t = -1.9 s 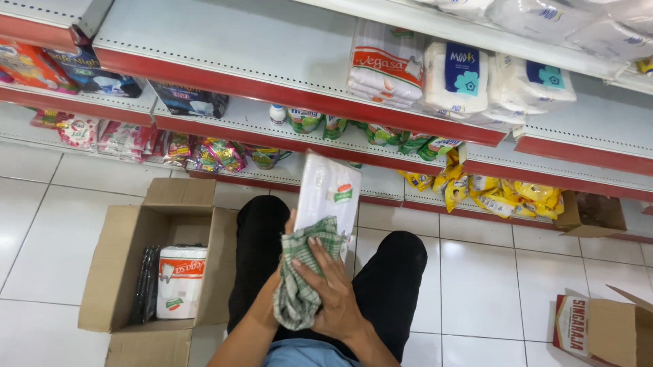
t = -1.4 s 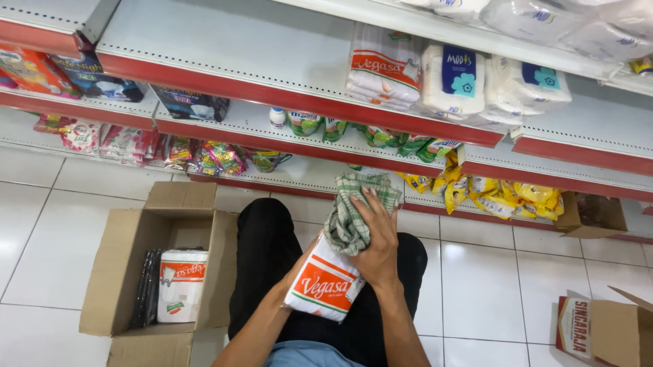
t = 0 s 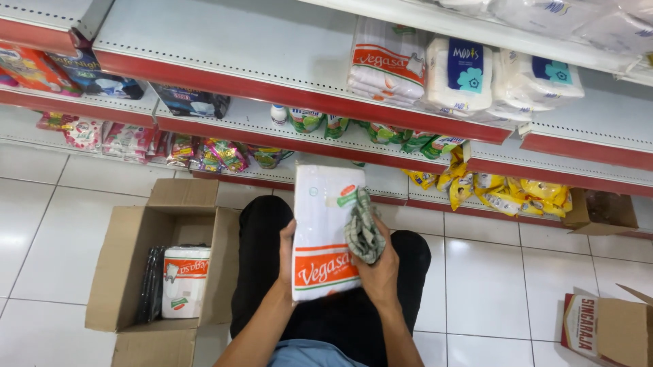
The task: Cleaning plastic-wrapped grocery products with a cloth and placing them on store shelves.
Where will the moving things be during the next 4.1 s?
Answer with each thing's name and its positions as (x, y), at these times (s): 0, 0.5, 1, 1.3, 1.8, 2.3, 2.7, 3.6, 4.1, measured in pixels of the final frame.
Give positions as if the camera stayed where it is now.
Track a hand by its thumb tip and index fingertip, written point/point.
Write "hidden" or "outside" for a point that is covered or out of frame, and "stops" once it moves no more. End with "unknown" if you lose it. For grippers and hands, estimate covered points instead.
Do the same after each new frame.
green checkered cloth: (364, 228) (301, 279) (361, 241) (394, 239) (306, 276) (296, 287) (328, 272) (302, 281) (299, 279)
white and orange Vegasa pack: (326, 231) (325, 225) (319, 221) (344, 228) (325, 228) (317, 235) (296, 231) (311, 219) (320, 220)
left hand: (292, 221)/(337, 215) (286, 212)/(324, 203) (278, 214)/(324, 205) (325, 228)/(330, 221) (321, 225)/(347, 221) (300, 218)/(327, 208) (294, 218)/(318, 204) (315, 238)/(331, 229) (317, 245)/(336, 239)
right hand: (354, 247)/(372, 217) (299, 297)/(304, 263) (342, 261)/(362, 227) (381, 249)/(393, 232) (304, 304)/(299, 266) (291, 315)/(288, 281) (323, 285)/(325, 256) (295, 309)/(295, 270) (296, 303)/(295, 267)

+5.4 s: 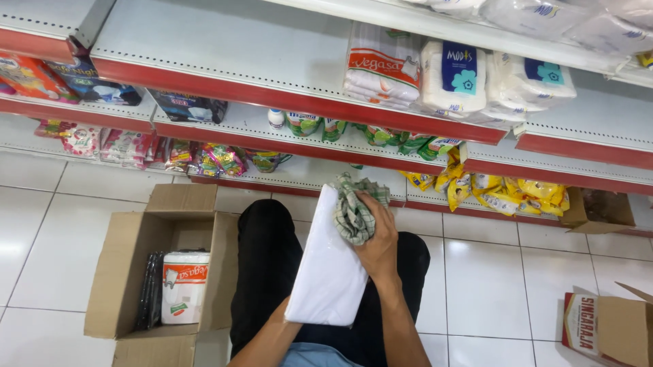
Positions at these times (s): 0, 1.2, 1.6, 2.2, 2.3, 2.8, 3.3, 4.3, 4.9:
green checkered cloth: (357, 209) (348, 269) (392, 250) (401, 240) (396, 244) (375, 244) stops
white and orange Vegasa pack: (332, 260) (303, 224) (344, 232) (346, 212) (342, 199) (332, 152) (296, 112) (379, 50) (380, 47)
left hand: (310, 234)/(335, 226) (294, 224)/(316, 213) (321, 233)/(298, 198) (320, 238)/(311, 204) (317, 226)/(306, 192) (307, 179)/(296, 147) (271, 139)/(257, 110) (357, 40)/(351, 22) (362, 40)/(349, 33)
right hand: (341, 225)/(358, 194) (340, 289)/(338, 268) (377, 259)/(374, 241) (394, 239)/(380, 231) (398, 237)/(386, 229) (392, 239)/(379, 232) (390, 239)/(379, 232) (386, 237)/(375, 230) (386, 235)/(373, 230)

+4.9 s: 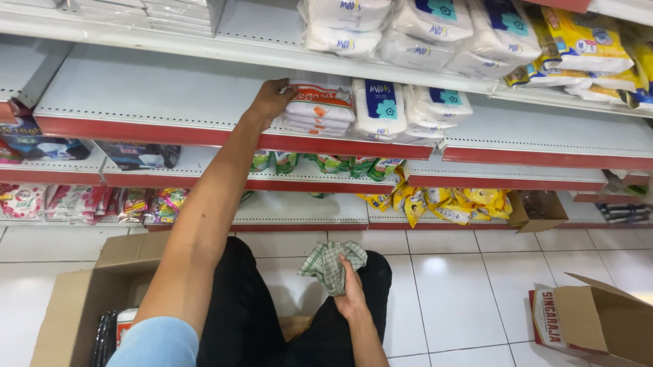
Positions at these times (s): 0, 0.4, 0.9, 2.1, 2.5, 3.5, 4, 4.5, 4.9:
green checkered cloth: (332, 265) (332, 267) (329, 266) (319, 272) (309, 271) (309, 263) (314, 263) (338, 255) (380, 253)
white and orange Vegasa pack: (126, 324) (126, 324) (126, 324) (126, 324) (126, 324) outside outside (264, 212) (313, 249)
left hand: (297, 87)/(287, 82) (293, 87)/(284, 85) (291, 89)/(287, 82) (157, 258)/(160, 251) (146, 356)/(129, 341) (138, 320)/(137, 321) (62, 334)/(53, 327) (259, 265)/(253, 250) (289, 328)/(297, 288)
right hand: (343, 256)/(333, 254) (342, 259)/(333, 256) (338, 260)/(331, 258) (321, 263)/(318, 262) (311, 262)/(309, 262) (307, 255)/(311, 254) (314, 256)/(315, 252) (335, 256)/(330, 246) (356, 261)/(356, 247)

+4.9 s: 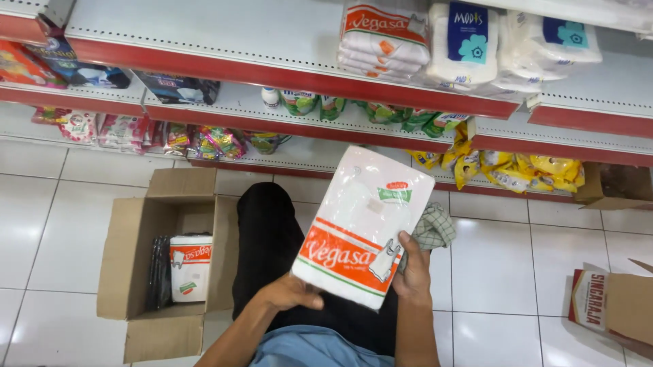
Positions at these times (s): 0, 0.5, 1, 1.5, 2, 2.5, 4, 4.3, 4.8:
green checkered cloth: (433, 230) (390, 224) (323, 241) (308, 261) (319, 258) (272, 271) (277, 271) (298, 232) (341, 193)
white and orange Vegasa pack: (363, 226) (321, 240) (295, 214) (287, 217) (283, 220) (307, 221) (333, 222) (337, 236) (327, 247)
left hand: (325, 295)/(336, 254) (327, 236)/(344, 224) (294, 212)/(319, 200) (289, 213)/(308, 198) (287, 217)/(312, 203) (300, 228)/(332, 218) (322, 231)/(351, 231) (343, 233)/(378, 233) (323, 227)/(351, 220)
right hand: (404, 236)/(404, 217) (362, 235)/(371, 221) (297, 277)/(315, 229) (297, 283)/(302, 249) (302, 279)/(308, 249) (269, 301)/(257, 275) (293, 301)/(269, 270) (297, 262)/(288, 229) (333, 210)/(345, 175)

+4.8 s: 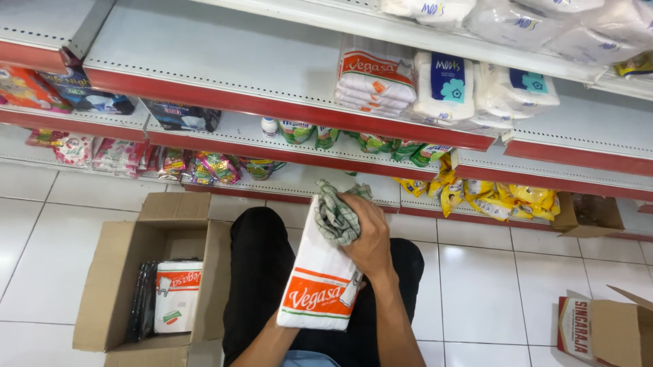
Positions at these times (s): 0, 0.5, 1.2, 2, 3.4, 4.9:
green checkered cloth: (338, 212) (330, 230) (328, 229) (370, 265) (368, 216) (329, 250)
white and orange Vegasa pack: (324, 265) (311, 258) (319, 265) (317, 230) (331, 255) (303, 240)
left hand: (319, 248)/(344, 241) (295, 249)/(313, 237) (296, 246)/(314, 233) (276, 218)/(248, 201) (264, 244)/(292, 234) (290, 240)/(311, 230)
right hand: (330, 229)/(341, 195) (311, 258)/(328, 215) (315, 258)/(321, 218) (345, 283)/(350, 257) (345, 233)/(367, 199) (321, 275)/(321, 234)

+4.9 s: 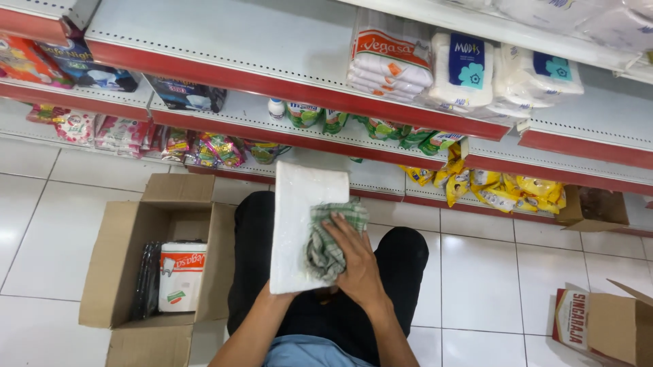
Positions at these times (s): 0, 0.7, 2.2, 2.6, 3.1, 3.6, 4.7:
green checkered cloth: (333, 236) (299, 269) (352, 239) (342, 239) (337, 239) (334, 240) (328, 241)
white and orange Vegasa pack: (306, 226) (306, 230) (269, 168) (229, 97) (265, 55) (269, 46) (305, 38)
left hand: (293, 226)/(314, 216) (307, 246)/(323, 233) (250, 173)/(249, 152) (218, 96)/(186, 66) (251, 47)/(204, 12) (279, 70)/(258, 32) (303, 84)/(310, 50)
right hand: (324, 262)/(325, 221) (293, 302)/(286, 260) (355, 238)/(355, 236) (340, 242)/(343, 232) (332, 246)/(341, 231) (328, 247)/(335, 237) (323, 249)/(331, 238)

